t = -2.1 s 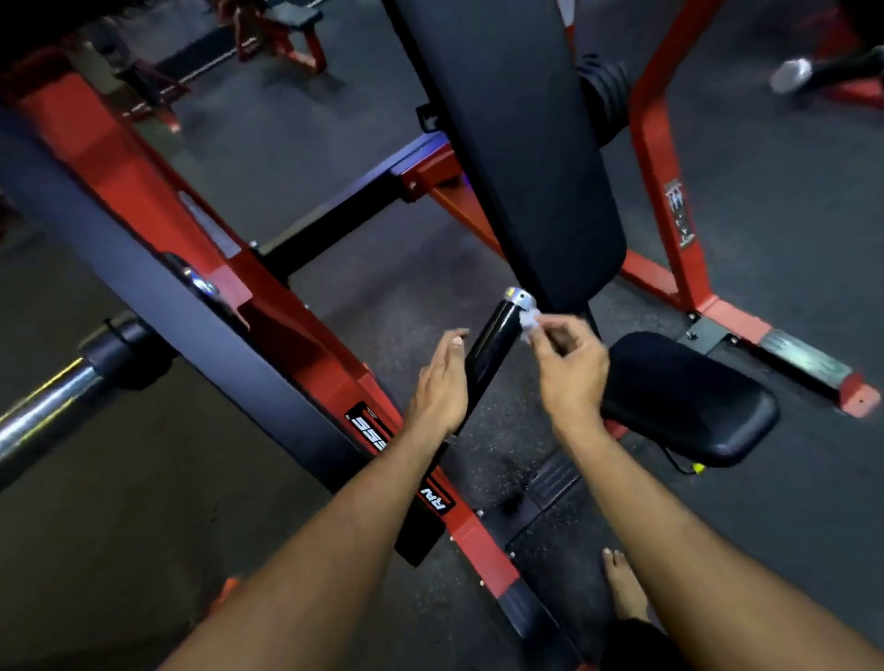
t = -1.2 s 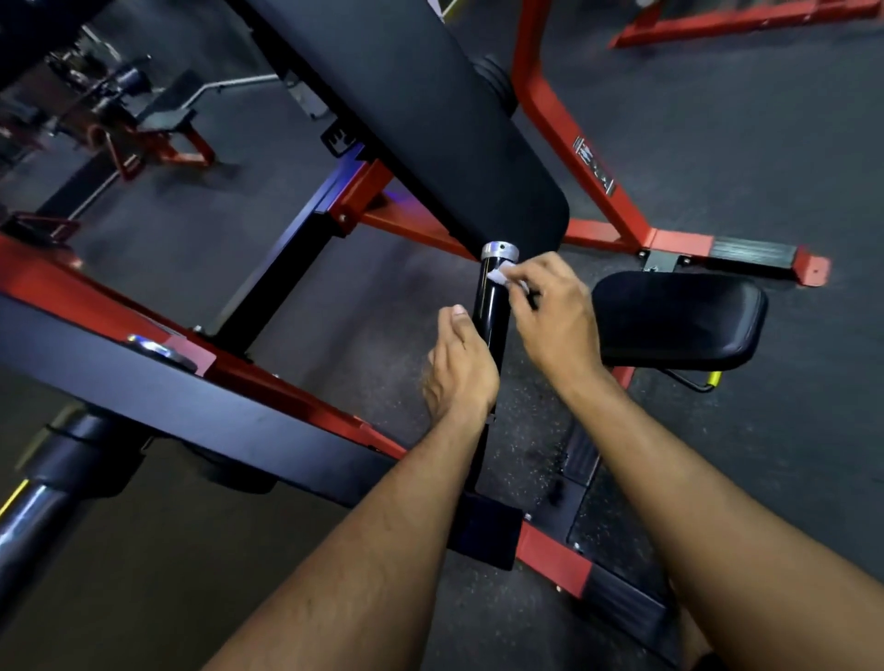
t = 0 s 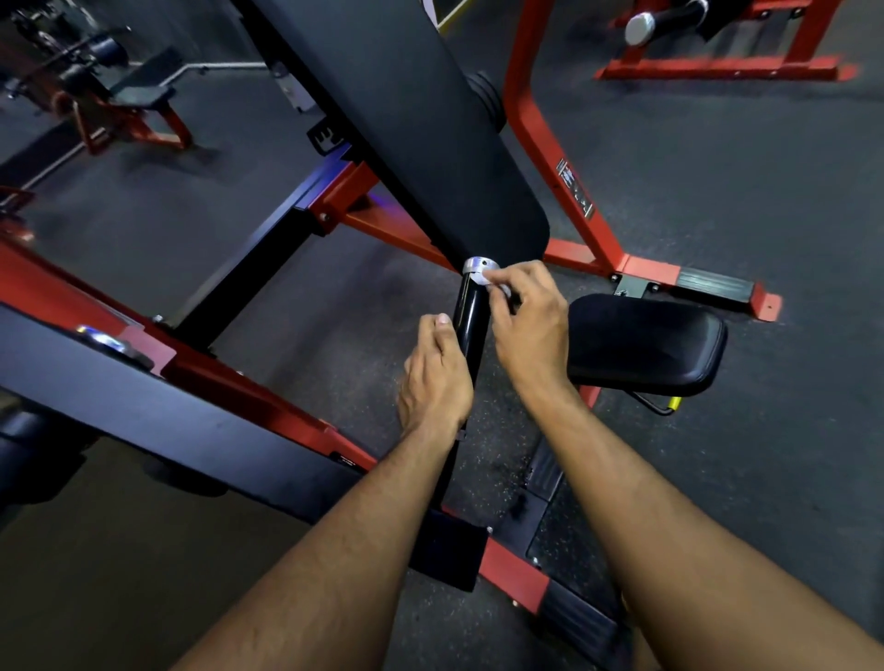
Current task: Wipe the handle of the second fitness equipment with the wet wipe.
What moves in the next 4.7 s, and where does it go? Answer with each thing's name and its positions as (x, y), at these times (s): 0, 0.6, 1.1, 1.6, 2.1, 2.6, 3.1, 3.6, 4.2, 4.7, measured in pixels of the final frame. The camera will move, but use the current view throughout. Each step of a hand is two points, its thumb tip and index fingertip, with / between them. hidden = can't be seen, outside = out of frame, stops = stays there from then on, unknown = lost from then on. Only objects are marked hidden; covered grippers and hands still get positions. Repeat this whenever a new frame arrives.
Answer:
white wet wipe: (482, 275) (497, 324) (483, 355) (491, 328) (493, 316) (494, 311) (453, 301) (448, 334) (451, 322) (448, 332)
left hand: (437, 317)/(453, 328) (437, 317)/(454, 328) (436, 320)/(449, 328) (436, 317)/(446, 320) (436, 320)/(442, 314) (438, 319)/(441, 314) (456, 317)/(455, 362) (407, 348)/(429, 351) (388, 367)/(406, 360) (388, 363)/(405, 358)
right hand: (493, 285)/(485, 279) (497, 332)/(496, 318) (474, 374)/(463, 362) (482, 349)/(467, 336) (482, 333)/(466, 321) (479, 335)/(465, 317) (460, 287)/(458, 291) (460, 321)/(456, 331) (463, 315)/(474, 311) (462, 310)/(451, 324)

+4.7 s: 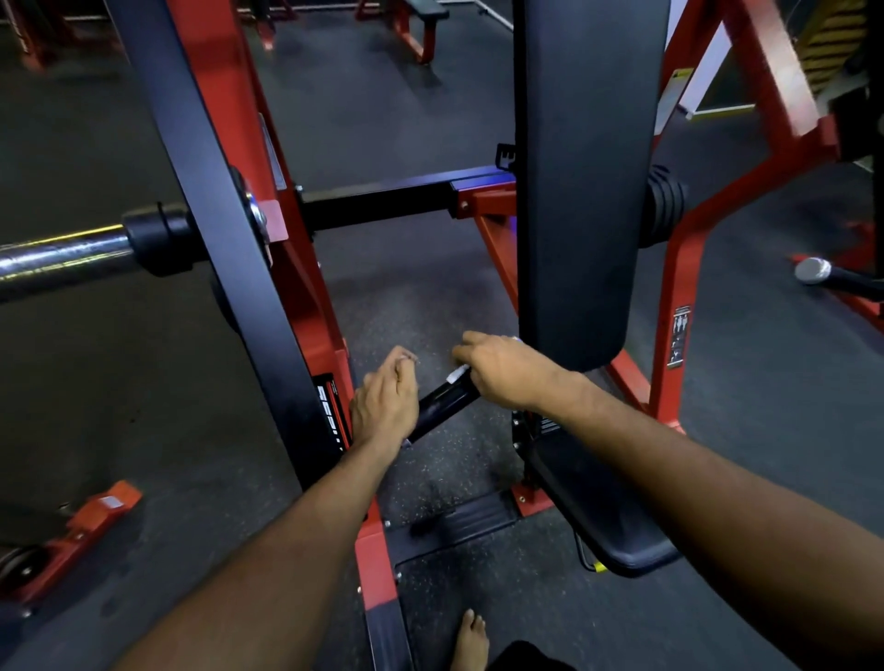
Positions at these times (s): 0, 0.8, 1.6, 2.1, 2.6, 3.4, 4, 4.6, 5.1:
white wet wipe: (457, 374) (487, 376) (495, 393) (530, 316) (465, 371) (419, 398) (475, 375) (508, 339) (486, 361)
left hand: (402, 361)/(417, 364) (484, 386)/(474, 364) (469, 386)/(489, 389) (438, 380)/(443, 354) (408, 369)/(410, 360) (399, 351)/(401, 347) (417, 352)/(426, 357) (421, 350)/(429, 348) (423, 350)/(430, 348)
right hand: (478, 368)/(464, 369) (492, 371)/(491, 344) (503, 388)/(506, 372) (544, 325)/(542, 316) (468, 373)/(484, 368) (422, 396)/(451, 408) (508, 401)/(472, 379) (547, 358)/(499, 337) (534, 375)/(491, 357)

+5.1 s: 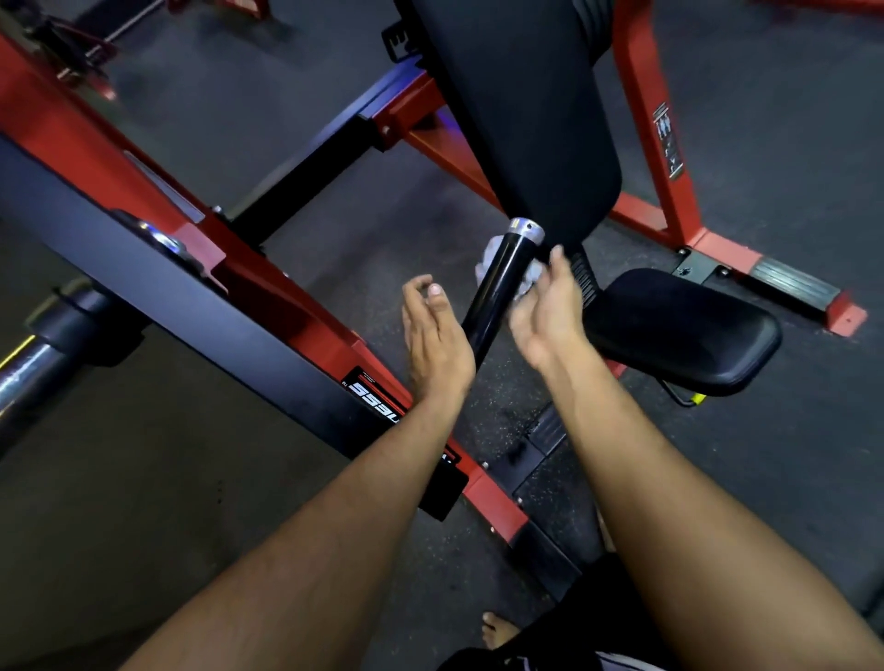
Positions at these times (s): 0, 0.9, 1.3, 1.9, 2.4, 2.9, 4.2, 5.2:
white wet wipe: (497, 263) (478, 379) (486, 238) (529, 260) (566, 278) (490, 254) (370, 577) outside
left hand: (427, 287)/(434, 283) (379, 287)/(398, 279) (400, 290)/(416, 287) (369, 292)/(392, 285) (419, 301)/(430, 298) (409, 306)/(418, 306) (357, 584)/(348, 569) outside
right hand: (555, 249)/(501, 256) (480, 353)/(457, 364) (521, 247)/(494, 231) (446, 399)/(426, 385) (569, 272)/(576, 271) (558, 237)/(485, 248) (364, 582)/(342, 577) outside

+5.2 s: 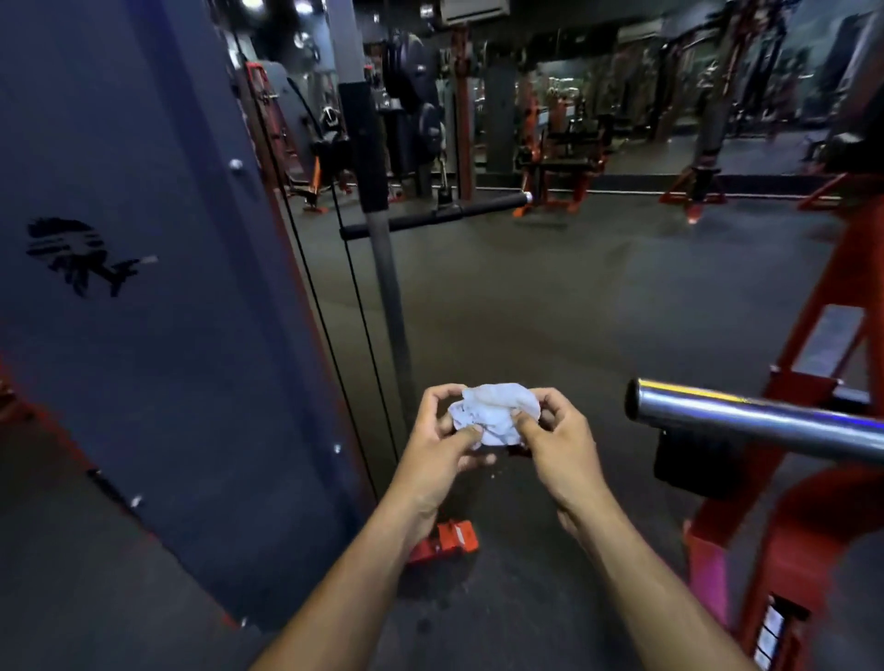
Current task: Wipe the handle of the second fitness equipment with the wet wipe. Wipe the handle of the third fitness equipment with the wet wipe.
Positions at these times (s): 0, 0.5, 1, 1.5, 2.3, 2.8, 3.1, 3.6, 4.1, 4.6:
white wet wipe: (493, 412) (453, 290) (471, 246) (547, 220) (566, 194) (489, 191) (462, 193) (412, 178) (367, 160) (340, 115)
left hand: (480, 428)/(470, 397) (445, 289)/(431, 282) (464, 231)/(461, 227) (539, 204)/(542, 201) (559, 186)/(553, 181) (474, 190)/(475, 183) (450, 192)/(449, 189) (405, 177)/(406, 178) (382, 151)/(383, 148) (346, 73)/(334, 64)
right hand: (512, 413)/(508, 403) (463, 287)/(456, 275) (478, 240)/(477, 242) (549, 214)/(549, 219) (568, 185)/(569, 184) (488, 187)/(488, 184) (459, 188)/(458, 192) (409, 167)/(411, 169) (357, 148)/(360, 151) (329, 100)/(329, 90)

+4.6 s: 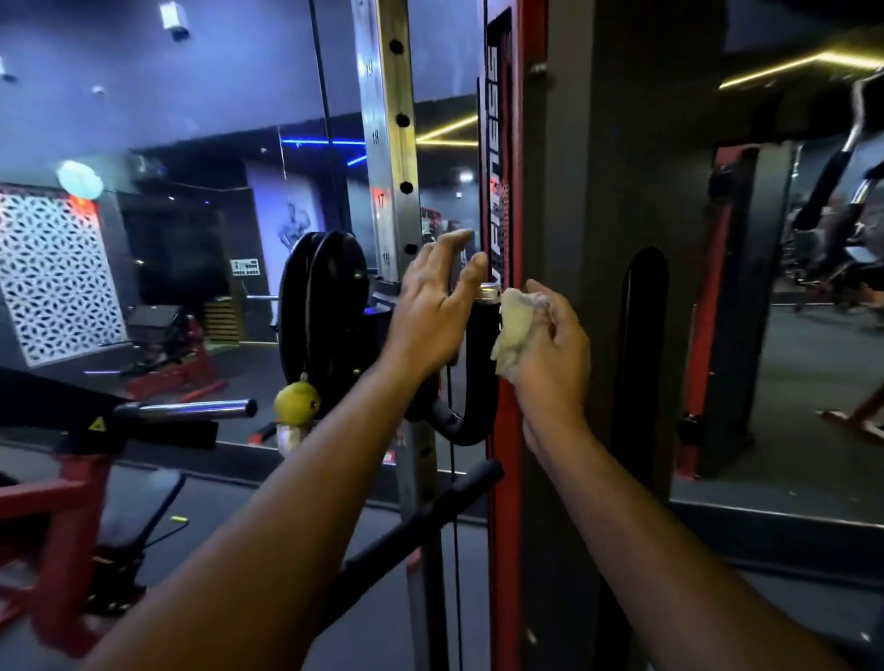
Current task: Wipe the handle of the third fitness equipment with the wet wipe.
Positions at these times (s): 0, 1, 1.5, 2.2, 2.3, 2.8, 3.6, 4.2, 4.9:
white wet wipe: (515, 332) (525, 326) (499, 318) (498, 298) (493, 319) (494, 336) (493, 317) (503, 347) (498, 291)
left hand: (480, 255)/(479, 239) (476, 271)/(514, 286) (470, 271)/(489, 285) (476, 282)/(501, 285) (474, 282)/(496, 283) (470, 285)/(480, 285) (459, 288)/(482, 283) (467, 288)/(475, 285) (458, 292)/(474, 285)
right hand: (539, 300)/(521, 280) (508, 311)/(514, 301) (507, 324)/(503, 310) (502, 309)/(500, 298) (498, 338)/(498, 326) (500, 345)/(494, 334) (495, 327)/(495, 318) (502, 345)/(500, 343) (503, 287)/(490, 290)

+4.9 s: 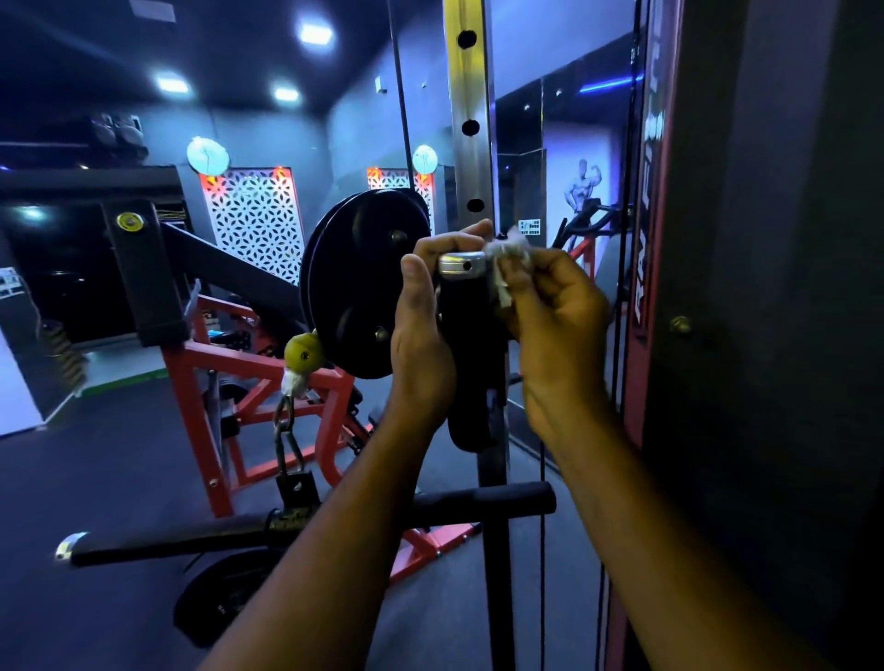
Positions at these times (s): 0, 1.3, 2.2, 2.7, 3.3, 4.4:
white wet wipe: (506, 263) (447, 373) (422, 342) hidden hidden hidden
left hand: (409, 261)/(475, 252) (365, 277)/(468, 253) (507, 417)/(505, 374) (504, 420)/(491, 395) (488, 443)/(499, 415) (502, 443)/(496, 428)
right hand: (506, 258)/(500, 261) (461, 379)/(456, 363) (414, 338)/(441, 321) (420, 324)/(434, 329) (417, 354)/(432, 356) (429, 352)/(439, 343)

